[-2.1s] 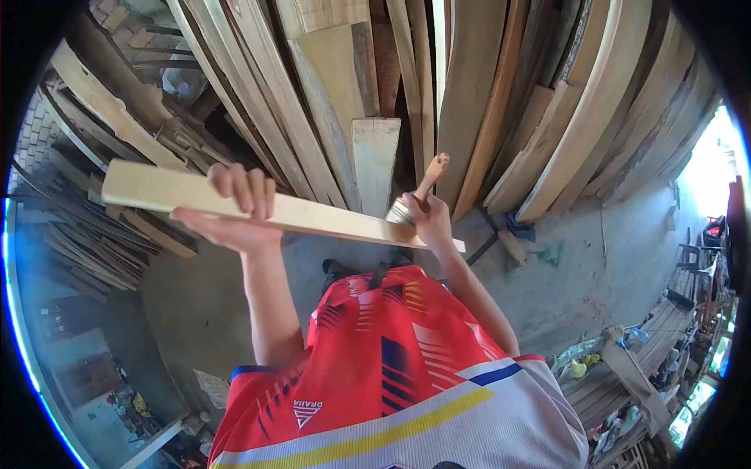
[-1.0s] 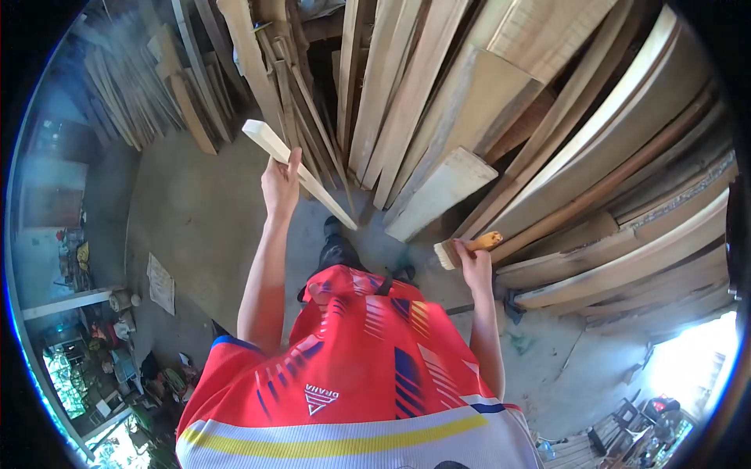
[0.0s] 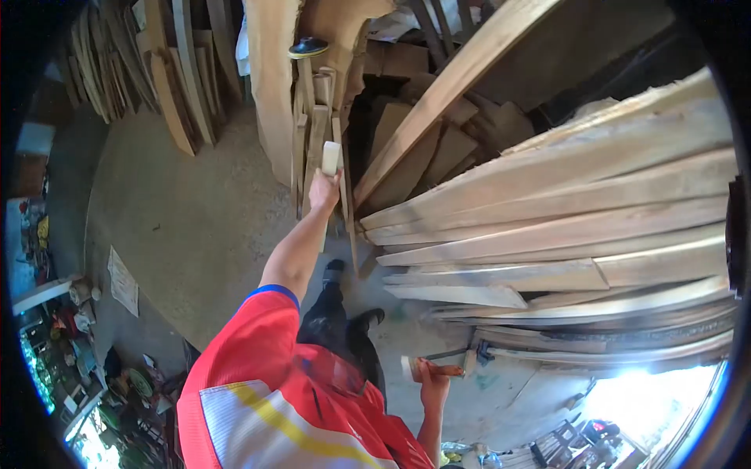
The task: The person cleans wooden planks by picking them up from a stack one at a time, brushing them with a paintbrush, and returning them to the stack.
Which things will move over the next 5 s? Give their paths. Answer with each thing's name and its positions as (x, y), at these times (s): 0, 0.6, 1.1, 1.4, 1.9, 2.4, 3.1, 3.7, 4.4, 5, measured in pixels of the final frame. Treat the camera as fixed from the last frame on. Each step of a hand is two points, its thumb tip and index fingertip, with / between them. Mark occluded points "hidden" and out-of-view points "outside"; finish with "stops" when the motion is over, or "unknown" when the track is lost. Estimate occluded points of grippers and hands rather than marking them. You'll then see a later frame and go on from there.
paintbrush with wooden handle: (432, 369) (422, 367) (434, 384) (437, 407) (468, 426) (511, 449) (544, 447) (572, 430) (571, 422) (584, 408)
pale straight wooden plank: (330, 174) (337, 179) (386, 224) (413, 266) (447, 330) (481, 383) (526, 408) (555, 384) (564, 352) (563, 353)
left hand: (342, 170)/(323, 172) (352, 160)/(338, 154) (407, 239)/(400, 223) (440, 293)/(435, 279) (476, 379)/(479, 365) (511, 428)/(517, 421) (554, 430)/(558, 423) (583, 406)/(582, 402) (593, 362)/(592, 359) (557, 420)/(554, 418)
right hand: (425, 365)/(424, 362) (413, 361)/(413, 357) (428, 376)/(427, 372) (433, 401)/(432, 396) (468, 423)/(466, 417) (512, 447)/(510, 442) (547, 444)/(545, 441) (575, 429)/(572, 425) (573, 420)/(570, 418) (587, 406)/(583, 403)

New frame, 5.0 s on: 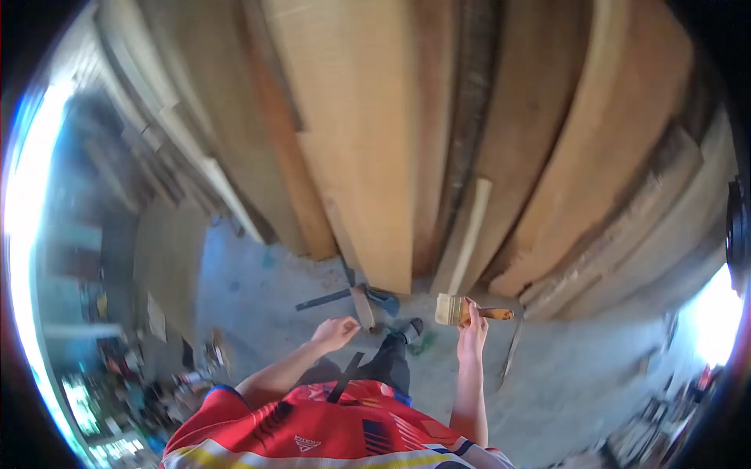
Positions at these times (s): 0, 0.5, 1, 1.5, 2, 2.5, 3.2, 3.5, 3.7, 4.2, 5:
paintbrush with wooden handle: (472, 312) (214, 291) (159, 275) (135, 208) (131, 185) (137, 171) (135, 182) (135, 203) (135, 206) (142, 221) (127, 240)
tan wavy-edged wooden plank: hidden hidden hidden hidden (124, 175) (146, 158) (141, 166) (131, 199) (121, 213) (101, 220) (101, 218)
left hand: (358, 329)/(355, 326) (193, 347)/(194, 344) (150, 324)/(153, 323) (120, 266)/(122, 269) (121, 208)/(123, 211) (152, 147)/(153, 141) (146, 161)/(147, 157) (137, 205)/(137, 201) (129, 217)/(127, 214) (110, 222)/(109, 217) (110, 221)/(109, 214)
right hand: (474, 304)/(467, 299) (207, 289)/(212, 287) (156, 279)/(161, 277) (132, 213)/(137, 213) (128, 186)/(132, 188) (137, 170)/(139, 171) (135, 181)/(137, 182) (133, 201)/(136, 202) (133, 204)/(137, 206) (139, 220)/(142, 221) (125, 236)/(129, 236)

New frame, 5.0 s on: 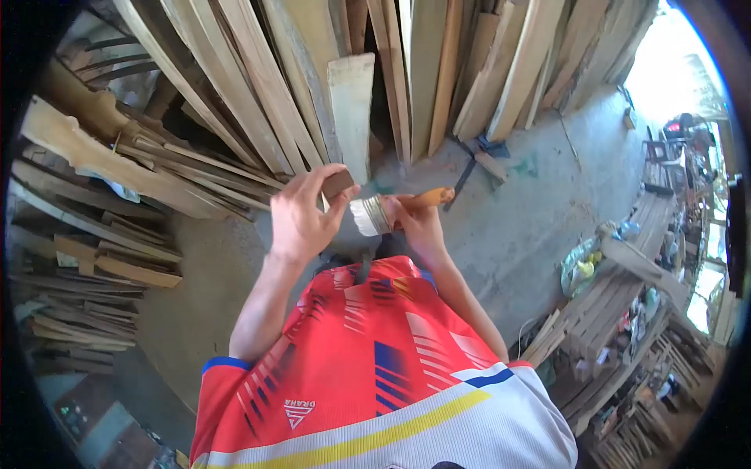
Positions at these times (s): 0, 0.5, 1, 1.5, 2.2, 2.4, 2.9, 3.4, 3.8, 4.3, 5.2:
paintbrush with wooden handle: (401, 206) (499, 112) (494, 87) (494, 61) (450, 70) (454, 29) (397, 2) (334, 66) (263, 89) (254, 73) (377, 50)
tan wavy-edged wooden plank: (339, 188) (352, 127) (472, 56) (524, 27) (486, 9) (491, 5) outside outside outside outside (519, 27)
left hand: (352, 189)/(340, 169) outside/(69, 358) outside/(294, 18) outside outside (467, 35)/(448, 26) (427, 2)/outside (356, 56)/(350, 52) (283, 74)/(287, 69) (276, 62)/(284, 65) (401, 45)/(397, 55)
right hand: (392, 202)/(385, 203) (497, 101)/(485, 103) (486, 77)/(478, 74) (486, 52)/(476, 58) (451, 72)/(439, 57) (470, 50)/(452, 27) (463, 1)/outside outside outside outside (595, 21)/(569, 14)

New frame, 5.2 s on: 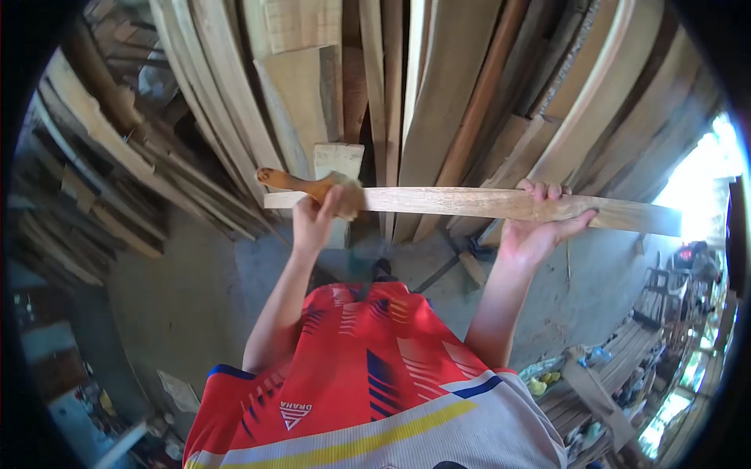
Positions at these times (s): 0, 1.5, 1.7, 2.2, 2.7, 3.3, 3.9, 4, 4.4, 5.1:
paintbrush with wooden handle: (313, 189) (326, 227) (331, 239) (325, 243) (292, 265) (257, 271) (241, 238) (233, 238) (308, 280) (402, 274)
tan wavy-edged wooden plank: (481, 203) (518, 235) (523, 244) (523, 258) (471, 262) (415, 235) (436, 245) (445, 260) (434, 278) (516, 288)
left hand: (338, 190)/(338, 193) (350, 223)/(352, 223) (352, 240)/(351, 238) (344, 237)/(348, 247) (310, 258)/(316, 263) (252, 262)/(259, 252) (255, 228)/(259, 223) (247, 227)/(250, 226) (325, 279)/(320, 268) (426, 279)/(419, 266)
right hand: (599, 215)/(567, 194) (631, 256)/(594, 215) (633, 263)/(596, 220) (648, 279)/(620, 250) (664, 279)/(648, 269) (617, 243)/(590, 221) (590, 309)/(569, 277) (594, 332)/(574, 301) (578, 344)/(554, 313) (612, 315)/(595, 292)

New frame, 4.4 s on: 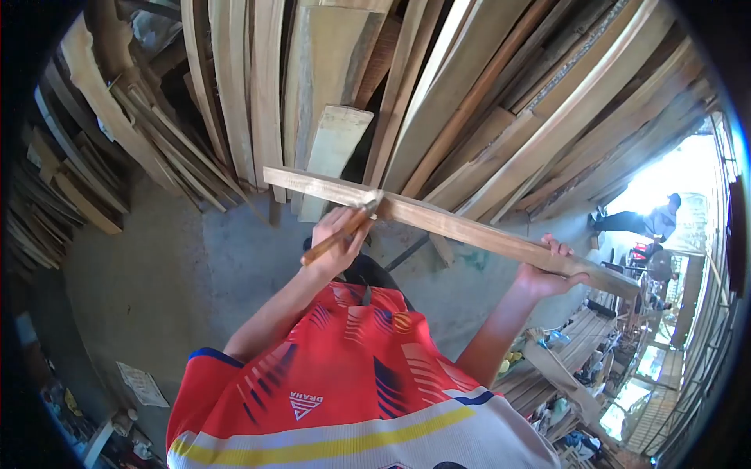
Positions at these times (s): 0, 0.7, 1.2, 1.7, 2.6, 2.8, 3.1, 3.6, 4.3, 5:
paintbrush with wooden handle: (349, 227) (437, 225) (459, 220) (510, 212) (534, 197) (526, 194) (538, 205) (491, 200) (480, 197) (309, 168)
tan wavy-edged wooden plank: (464, 230) (529, 242) (562, 233) (598, 222) (577, 193) (566, 188) (581, 205) (613, 230) (583, 229) (544, 209)
left hand: (368, 225)/(363, 215) (458, 230)/(450, 219) (476, 226)/(466, 216) (526, 225)/(513, 231) (552, 204)/(537, 204) (543, 201)/(531, 202) (553, 209)/(542, 222) (508, 205)/(496, 207) (498, 203)/(488, 203) (319, 159)/(329, 162)
right hand: (587, 282)/(570, 255) (602, 266)/(590, 246) (617, 251)/(607, 236) (613, 232)/(592, 213) (581, 209)/(568, 188) (565, 205)/(554, 190) (567, 220)/(567, 198) (628, 252)/(610, 217) (657, 258)/(648, 238) (667, 278)/(658, 253)

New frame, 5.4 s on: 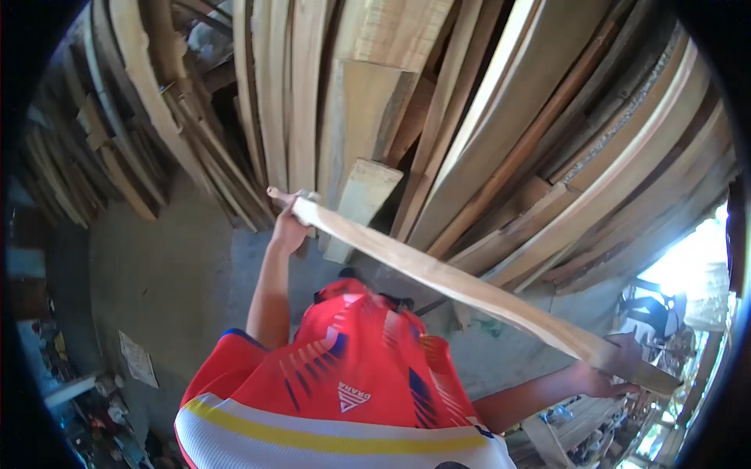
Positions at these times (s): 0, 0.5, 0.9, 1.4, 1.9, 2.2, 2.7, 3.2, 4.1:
paintbrush with wooden handle: (291, 199) (305, 195) (427, 255) (552, 293) (578, 279) (528, 281) (570, 285) (601, 273) (591, 293)
tan wavy-edged wooden plank: (493, 300) (537, 331) (563, 328) (605, 302) (628, 312) (634, 327) (636, 326) (579, 298) (536, 293)
left hand: (293, 199)/(307, 191) (315, 192)/(321, 194) (437, 261)/(424, 261) (565, 297)/(563, 290) (584, 295)/(579, 288) (537, 291)/(525, 290) (580, 292)/(569, 296) (608, 279)/(604, 276) (602, 302)/(594, 291)
right hand: (637, 392)/(632, 368) (618, 399)/(615, 363) (623, 368)/(610, 330) (614, 320)/(599, 292) (627, 329)/(615, 293) (644, 350)/(636, 315) (653, 344)/(646, 321) (570, 297)/(577, 282) (531, 299)/(535, 288)

